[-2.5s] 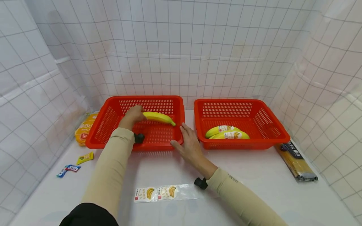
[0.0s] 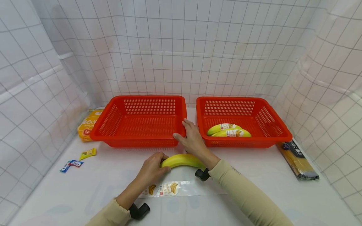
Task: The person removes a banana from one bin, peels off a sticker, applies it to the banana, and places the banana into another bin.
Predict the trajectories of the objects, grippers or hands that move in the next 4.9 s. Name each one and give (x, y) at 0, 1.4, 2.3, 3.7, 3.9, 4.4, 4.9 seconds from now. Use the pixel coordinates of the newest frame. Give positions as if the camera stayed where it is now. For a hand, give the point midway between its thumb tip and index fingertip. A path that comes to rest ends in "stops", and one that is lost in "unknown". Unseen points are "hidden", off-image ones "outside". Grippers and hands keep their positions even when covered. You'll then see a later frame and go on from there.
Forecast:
white sticker with banana picture: (169, 188) (169, 188) (169, 188) (170, 189) (176, 183) (189, 168) (189, 158)
left hand: (163, 164) (150, 185) (152, 189) (152, 189) (154, 185) (177, 167) (178, 158)

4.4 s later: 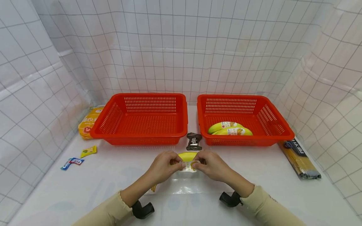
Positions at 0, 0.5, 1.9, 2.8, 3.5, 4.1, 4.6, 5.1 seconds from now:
white sticker with banana picture: (189, 166) (190, 157) stops
left hand: (178, 166) (179, 157) (177, 156) (180, 158) stops
right hand: (187, 166) (190, 157) (190, 156) (185, 159) (188, 160) (188, 160) (183, 159) (189, 160)

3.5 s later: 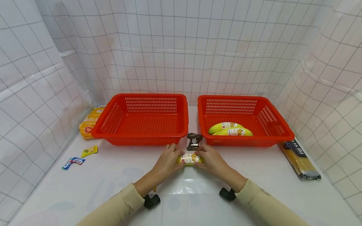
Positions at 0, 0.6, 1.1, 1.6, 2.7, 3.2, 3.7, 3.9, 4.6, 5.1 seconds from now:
yellow banana: (191, 159) (191, 159) (190, 159) (191, 159) (192, 161) (193, 160) (192, 160) (194, 160) (228, 119) (236, 117)
white sticker with banana picture: (191, 158) (190, 159) (189, 158) (191, 158) (191, 159) (191, 159) (191, 159) (192, 158) (223, 117) (233, 115)
left hand: (179, 158) (180, 158) (179, 159) (180, 159) (171, 162) (171, 162) (171, 162) (172, 161) (202, 124) (215, 120)
right hand: (189, 160) (189, 160) (184, 159) (189, 160) (207, 154) (239, 142) (247, 137) stops

